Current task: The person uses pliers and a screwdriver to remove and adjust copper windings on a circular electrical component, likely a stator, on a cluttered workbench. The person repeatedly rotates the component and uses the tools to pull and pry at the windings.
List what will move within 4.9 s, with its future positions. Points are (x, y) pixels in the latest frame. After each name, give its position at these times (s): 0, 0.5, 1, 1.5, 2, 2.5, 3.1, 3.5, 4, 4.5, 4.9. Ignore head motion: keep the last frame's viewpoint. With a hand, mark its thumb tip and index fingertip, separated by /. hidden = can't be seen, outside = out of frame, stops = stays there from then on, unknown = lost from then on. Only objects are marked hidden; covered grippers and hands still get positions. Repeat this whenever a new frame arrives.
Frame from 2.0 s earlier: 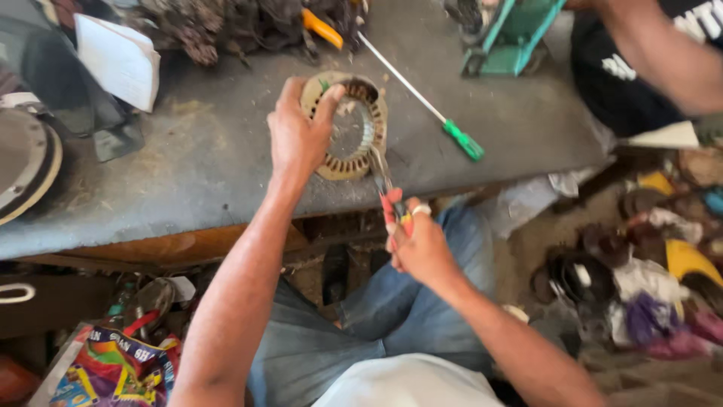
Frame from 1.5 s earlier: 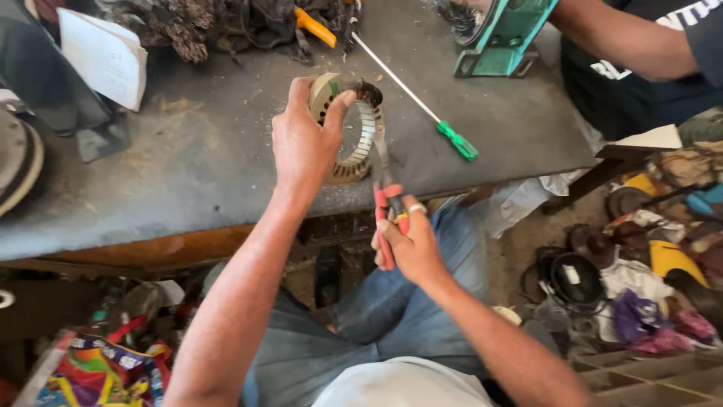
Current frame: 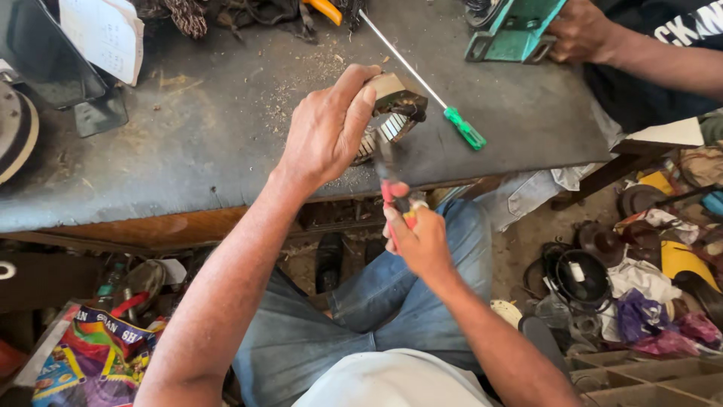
ring-shaped metal stator: (382, 116) (378, 118) (364, 118) (387, 110) (388, 107) (370, 114) (358, 108) (371, 117) (362, 111) (357, 96) (376, 101)
red-handled pliers: (394, 192) (406, 199) (407, 203) (397, 216) (426, 174) (407, 190) (442, 207) (407, 188) (388, 172) (407, 210) (403, 197)
left hand: (370, 91)/(375, 74) (358, 93)/(365, 73) (369, 109)/(356, 58) (419, 62)/(352, 58) (414, 61)/(357, 63) (406, 64)/(379, 42) (373, 91)/(388, 69) (374, 108)/(399, 61) (354, 107)/(389, 54) (376, 69)/(371, 37) (392, 113)/(405, 56)
right hand: (384, 208)/(384, 206) (385, 204)/(384, 197) (393, 219)/(393, 227) (396, 231)/(400, 222) (401, 188)/(408, 200) (417, 214)/(422, 216) (437, 229)/(427, 230) (404, 210)/(398, 223) (393, 193)/(398, 202) (429, 210)/(414, 222) (425, 196)/(416, 218)

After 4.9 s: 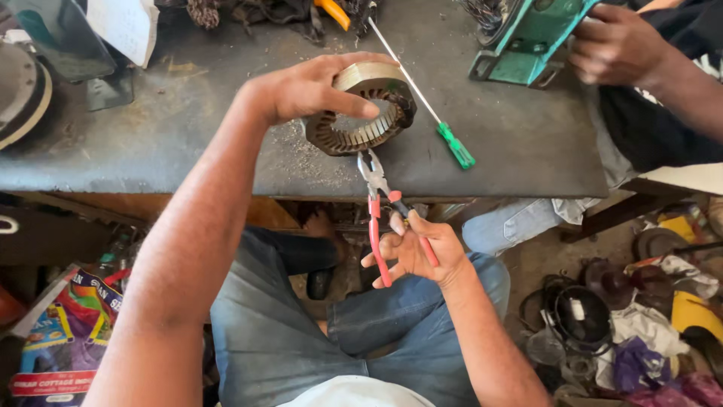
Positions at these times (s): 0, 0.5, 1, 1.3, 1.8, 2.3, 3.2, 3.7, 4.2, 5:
ring-shaped metal stator: (359, 109) (370, 113) (346, 124) (343, 125) (356, 144) (363, 147) (353, 137) (362, 141) (347, 146) (346, 140)
red-handled pliers: (386, 209) (376, 212) (361, 216) (357, 217) (442, 269) (368, 244) (356, 224) (358, 269) (397, 266) (354, 239)
left hand: (371, 122)/(395, 65) (365, 134)/(414, 81) (344, 117)/(375, 90) (348, 106)/(376, 80) (380, 152)/(397, 100) (371, 158)/(401, 111) (373, 129)/(373, 96) (384, 142)/(392, 99) (372, 153)/(375, 143) (369, 139)/(365, 140)
right hand: (410, 210)/(398, 232) (395, 224)/(371, 230) (371, 244)/(366, 224) (363, 235)/(363, 225) (405, 280)/(415, 284) (398, 267)/(376, 270) (358, 242)/(362, 233) (359, 290)/(366, 268) (390, 293)/(385, 281) (368, 254)/(353, 259)

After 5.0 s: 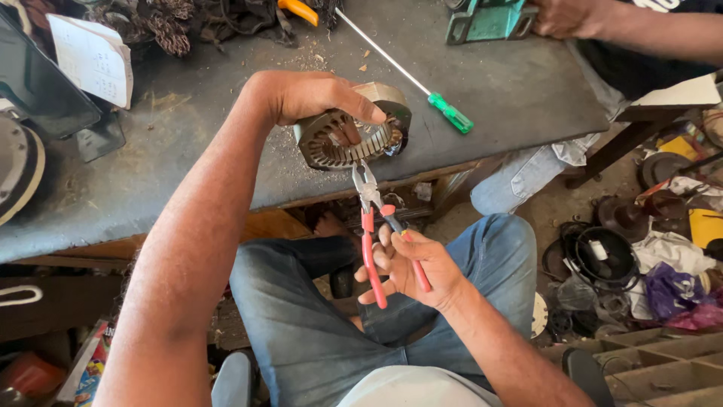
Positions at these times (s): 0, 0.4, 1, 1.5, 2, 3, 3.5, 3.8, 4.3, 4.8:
ring-shaped metal stator: (354, 127) (342, 132) (329, 111) (342, 136) (347, 141) (335, 130) (330, 119) (294, 132) (306, 109) (300, 115)
red-handled pliers: (378, 222) (371, 212) (410, 232) (391, 237) (387, 226) (396, 276) (447, 203) (470, 93) (419, 65) (419, 65)
green-handled screwdriver: (413, 80) (413, 80) (413, 80) (413, 80) (413, 80) (413, 80) (413, 80) (413, 80) (408, 76) (433, 186)
left hand: (378, 120)/(371, 124) (368, 105)/(365, 101) (345, 87)/(340, 73) (368, 131)/(371, 123) (379, 139)/(380, 121) (335, 36)/(329, 72) (349, 36)/(326, 71) (352, 108)/(315, 84) (330, 73)/(302, 45) (334, 81)/(300, 54)
right hand: (395, 232)/(381, 241) (386, 231)/(385, 215) (396, 263)/(407, 255) (410, 256)/(397, 254) (409, 239)/(392, 246) (388, 280)/(391, 273) (440, 237)/(447, 229) (467, 143)/(486, 132) (426, 102)/(433, 85) (446, 216)/(449, 194)

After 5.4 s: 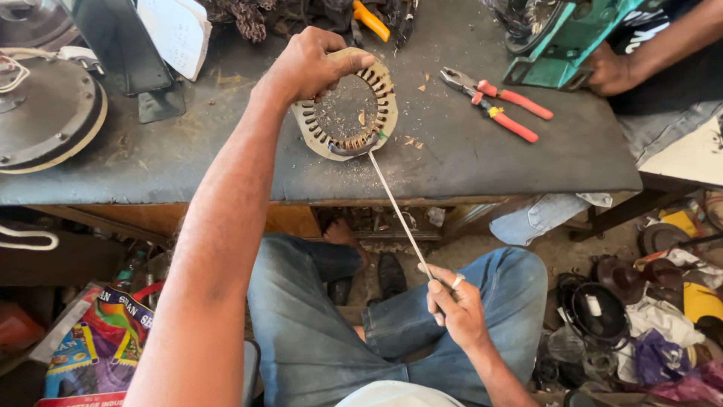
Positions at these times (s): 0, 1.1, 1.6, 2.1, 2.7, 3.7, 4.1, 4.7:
ring-shaped metal stator: (345, 106) (364, 127) (382, 148) (345, 136) (380, 143) (366, 132) (372, 128) (385, 143)
green-handled screwdriver: (415, 243) (385, 231) (394, 238) (375, 246) (379, 270) (421, 246) (427, 235) (402, 251)
left hand: (371, 62)/(342, 74) (401, 109)/(371, 82) (413, 139)/(364, 120) (351, 106)/(317, 107) (373, 159)/(358, 130) (389, 126)/(372, 77) (406, 112)/(383, 81) (418, 139)/(387, 101)
right hand: (424, 283)/(414, 268) (396, 252)/(390, 259) (394, 264)/(388, 278) (386, 269)/(380, 280) (382, 297)/(372, 321) (436, 268)/(430, 278) (433, 258)/(431, 266) (412, 273)/(407, 288)

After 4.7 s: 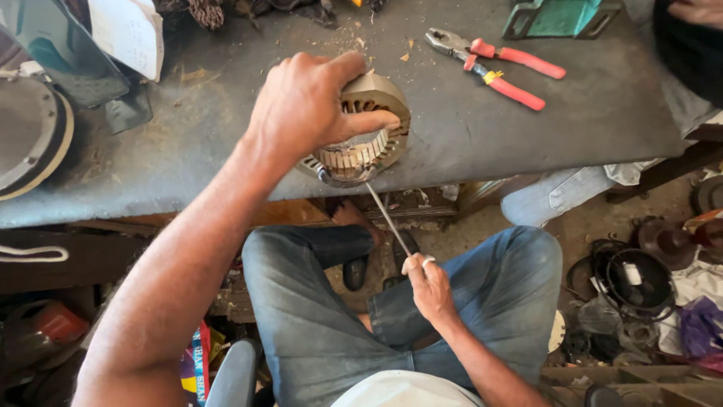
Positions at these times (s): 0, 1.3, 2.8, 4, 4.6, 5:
ring-shaped metal stator: (354, 131) (343, 93) (370, 105) (392, 147) (368, 137) (361, 133)
green-handled screwdriver: (400, 240) (443, 235) (405, 221) (400, 243) (394, 239) (384, 249)
left hand: (392, 123)/(352, 78) (392, 118)/(354, 58) (418, 56)/(368, 46) (424, 144)/(372, 118) (406, 105)/(360, 83) (398, 94)/(354, 73)
right hand: (414, 261)/(411, 275) (442, 276)/(432, 276) (414, 244)/(408, 260) (411, 267)/(406, 292) (399, 260)/(395, 283) (402, 269)/(395, 291)

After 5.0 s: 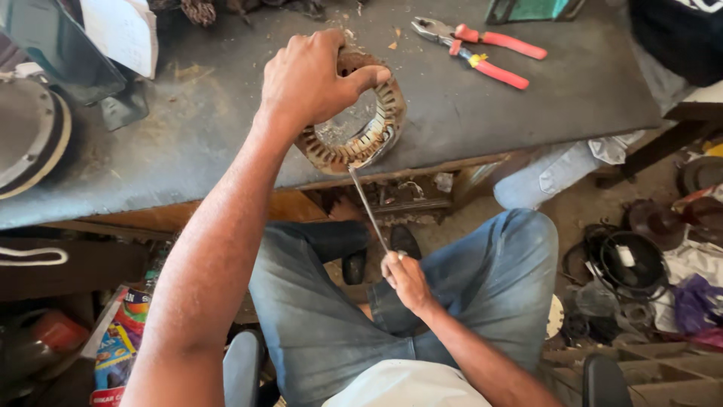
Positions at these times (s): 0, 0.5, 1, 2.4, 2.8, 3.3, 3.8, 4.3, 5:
ring-shaped metal stator: (351, 113) (348, 117) (382, 110) (335, 71) (329, 84) (345, 90) (338, 83) (354, 101) (316, 105)
red-handled pliers: (472, 49) (472, 49) (472, 49) (472, 49) (472, 49) (472, 49) (472, 49) (472, 49) (457, 150)
green-handled screwdriver: (378, 234) (395, 225) (394, 230) (457, 69) (435, 71) (432, 67) (421, 66) stops
left hand: (385, 71)/(342, 54) (376, 72)/(332, 67) (393, 78)/(343, 79) (387, 27)/(346, 21) (393, 17)/(349, 22) (393, 33)/(347, 36) (378, 20)/(333, 24) (395, 34)/(358, 40) (404, 40)/(361, 47)
right hand: (397, 253)/(391, 276) (405, 244)/(401, 268) (406, 248)/(400, 279) (484, 106)/(484, 85) (462, 77)/(468, 63) (436, 88)/(440, 87) (363, 136)/(361, 130) (406, 91)/(410, 82) (498, 148)/(477, 150)

